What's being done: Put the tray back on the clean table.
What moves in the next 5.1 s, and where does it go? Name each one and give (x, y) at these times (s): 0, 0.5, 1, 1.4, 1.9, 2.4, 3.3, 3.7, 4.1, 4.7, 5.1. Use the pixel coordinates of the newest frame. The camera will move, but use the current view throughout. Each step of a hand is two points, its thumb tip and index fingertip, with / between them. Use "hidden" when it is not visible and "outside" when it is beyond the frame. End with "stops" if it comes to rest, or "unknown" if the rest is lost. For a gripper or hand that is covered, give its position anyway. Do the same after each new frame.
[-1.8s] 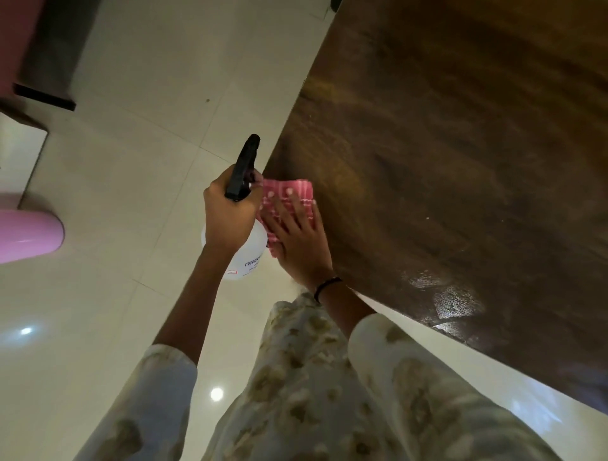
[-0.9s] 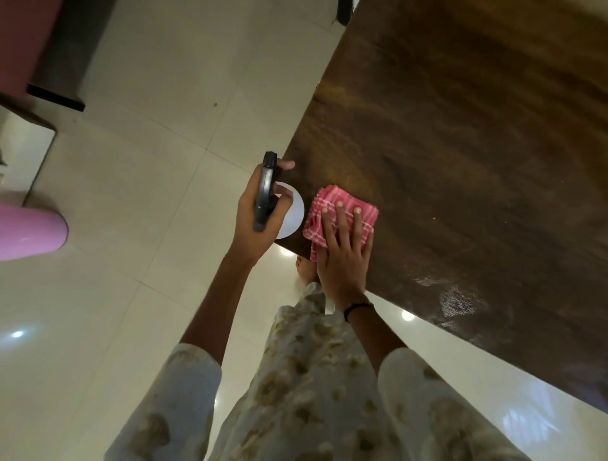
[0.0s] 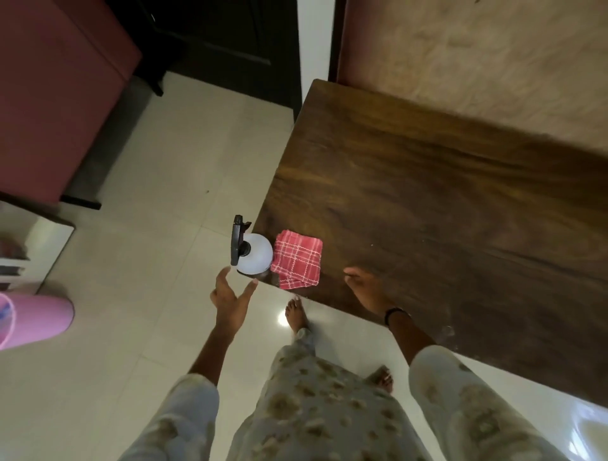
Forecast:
brick-patterned tray with cups, bowl and spoon: hidden hidden outside outside outside outside outside outside outside (575, 272) (517, 253)
left hand: (257, 282)/(230, 271) (427, 346)/(405, 320) (579, 339)/(564, 329) outside outside outside outside outside outside (556, 289)/(535, 270) (490, 249)/(476, 242)
right hand: (347, 278)/(345, 272) (554, 368)/(534, 359) outside outside outside outside outside outside outside outside outside

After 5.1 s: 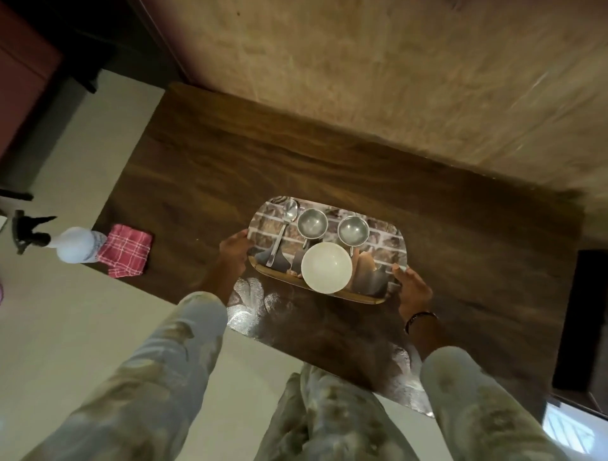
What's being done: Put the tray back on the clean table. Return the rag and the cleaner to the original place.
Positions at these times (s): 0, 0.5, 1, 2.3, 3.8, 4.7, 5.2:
white spray bottle with black trigger: (69, 243) (69, 243) (69, 243) (69, 243) (71, 242) (101, 252) (259, 313)
red checkered rag: (125, 250) (125, 250) (125, 250) (125, 250) (128, 249) (161, 243) (347, 296)
brick-patterned tray with cups, bowl and spoon: (327, 250) (311, 252) (312, 255) (311, 245) stops
left hand: (256, 245)/(257, 239) (246, 235)/(248, 223) (246, 239)/(246, 233) (220, 232)/(216, 224) (58, 248)/(51, 213) (86, 242)/(80, 218) (267, 298)/(259, 261)
right hand: (393, 268)/(392, 268) (367, 267)/(368, 266) (366, 269)/(368, 270) (356, 246)/(362, 241) (114, 248)/(153, 250) (147, 237)/(165, 237) (345, 300)/(347, 289)

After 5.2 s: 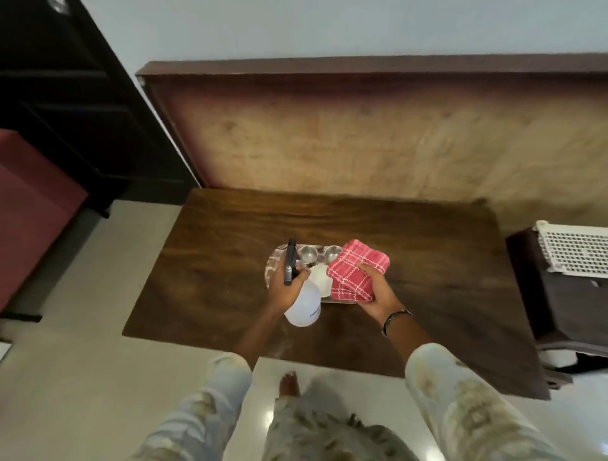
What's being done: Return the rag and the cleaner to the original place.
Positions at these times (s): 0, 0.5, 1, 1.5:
white spray bottle with black trigger: (301, 297) (440, 263) (569, 229) outside
red checkered rag: (356, 270) (485, 243) (598, 247) outside
left hand: (308, 271)/(297, 253) (453, 239)/(429, 224) (575, 224)/(547, 198) outside/(599, 195)
right hand: (356, 265)/(355, 268) (475, 242)/(469, 243) (589, 249)/(585, 246) outside

